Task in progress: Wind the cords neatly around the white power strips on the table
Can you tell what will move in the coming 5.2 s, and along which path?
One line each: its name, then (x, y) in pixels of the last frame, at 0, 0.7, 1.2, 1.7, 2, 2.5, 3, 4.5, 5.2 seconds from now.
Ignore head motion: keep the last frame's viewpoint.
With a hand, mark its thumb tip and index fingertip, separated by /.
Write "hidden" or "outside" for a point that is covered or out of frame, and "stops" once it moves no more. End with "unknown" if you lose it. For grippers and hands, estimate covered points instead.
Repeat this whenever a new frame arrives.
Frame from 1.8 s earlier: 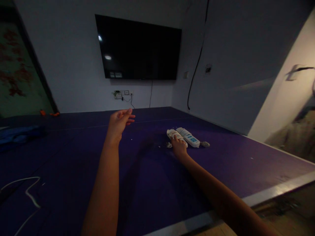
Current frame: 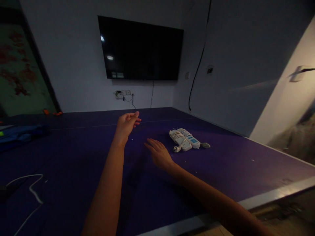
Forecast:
left hand: (140, 113)/(140, 117) (149, 180)/(147, 156) (151, 183)/(150, 163) stops
right hand: (153, 153)/(145, 145) (142, 175)/(139, 173) (142, 181)/(139, 176) (142, 181)/(138, 177) (144, 180)/(139, 177) (143, 179)/(139, 177) (144, 179)/(140, 177) (141, 179)/(136, 176) (141, 180)/(136, 176)

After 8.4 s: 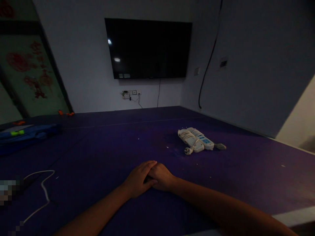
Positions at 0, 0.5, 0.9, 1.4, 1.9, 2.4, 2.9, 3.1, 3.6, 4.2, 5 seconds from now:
white power strip with wound cord: (191, 140) (191, 140) (191, 140) (191, 140) (191, 140) (191, 140) (188, 139) (188, 139) (186, 138) (146, 141) (135, 147)
left hand: (157, 183)/(157, 163) (157, 183)/(157, 163) (157, 183)/(157, 163) (157, 182)/(157, 163) (154, 176)/(154, 158) (154, 176)/(155, 159) (155, 176)/(156, 160) (155, 177)/(156, 161) (155, 177)/(156, 162) (145, 158)/(144, 151) (141, 157)/(142, 153)
right hand: (148, 180)/(143, 177) (148, 181)/(143, 177) (148, 181)/(142, 177) (148, 181)/(143, 177) (160, 156)/(155, 152) (198, 153)/(188, 136) (190, 149)/(187, 135) (190, 146)/(188, 135) (189, 145)/(187, 134) (157, 145)/(156, 138) (144, 163)/(145, 149)

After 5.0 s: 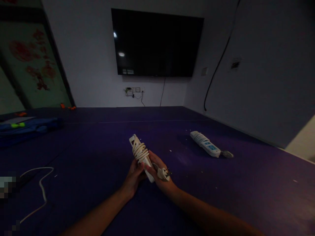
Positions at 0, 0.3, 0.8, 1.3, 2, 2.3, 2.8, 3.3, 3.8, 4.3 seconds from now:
white power strip with wound cord: (142, 157) (139, 159) (141, 164) (139, 166) (139, 165) (141, 167) (142, 167) (141, 168) (139, 168) (139, 170)
left hand: (144, 162)/(144, 156) (143, 161)/(143, 155) (139, 168)/(146, 161) (139, 167)/(145, 160) (140, 163)/(144, 158) (142, 165)/(147, 160) (142, 164)/(146, 162) (137, 158)/(143, 161) (140, 163)/(143, 163) (140, 166)/(144, 163)
right hand: (147, 167)/(148, 152) (146, 172)/(145, 156) (159, 152)/(162, 147) (166, 148)/(173, 146) (165, 151)/(163, 144) (153, 165)/(144, 155) (151, 166)/(148, 160) (152, 162)/(154, 158) (161, 152)/(161, 153) (159, 153)/(162, 152)

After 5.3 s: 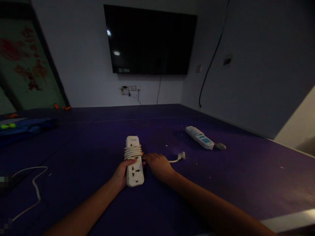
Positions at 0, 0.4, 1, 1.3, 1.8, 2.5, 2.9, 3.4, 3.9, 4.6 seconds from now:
left hand: (137, 161)/(141, 155) (137, 160)/(142, 155) (132, 152)/(138, 154) (135, 160)/(140, 158) (137, 164)/(143, 161) (132, 160)/(138, 155) (130, 155)/(136, 153) (131, 154)/(139, 157) (132, 156)/(137, 155) (132, 156)/(138, 153)
right hand: (149, 162)/(144, 161) (149, 159)/(149, 161) (155, 150)/(154, 150) (159, 147)/(157, 147) (149, 159)/(145, 156) (147, 157)/(145, 153) (151, 151)/(151, 151) (157, 147)/(156, 148) (157, 146)/(155, 149) (159, 144)/(157, 154)

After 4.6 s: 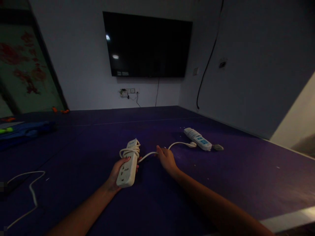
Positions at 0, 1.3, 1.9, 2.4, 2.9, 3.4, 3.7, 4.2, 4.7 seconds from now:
left hand: (131, 159)/(137, 156) (135, 161)/(142, 162) unknown
right hand: (158, 146)/(155, 156) (168, 152)/(161, 138) (144, 164)/(145, 164) (149, 157)/(147, 158) (157, 149)/(155, 151) (155, 153)/(158, 152) (158, 150)/(163, 153) (155, 156)/(160, 160) (159, 151)/(165, 154)

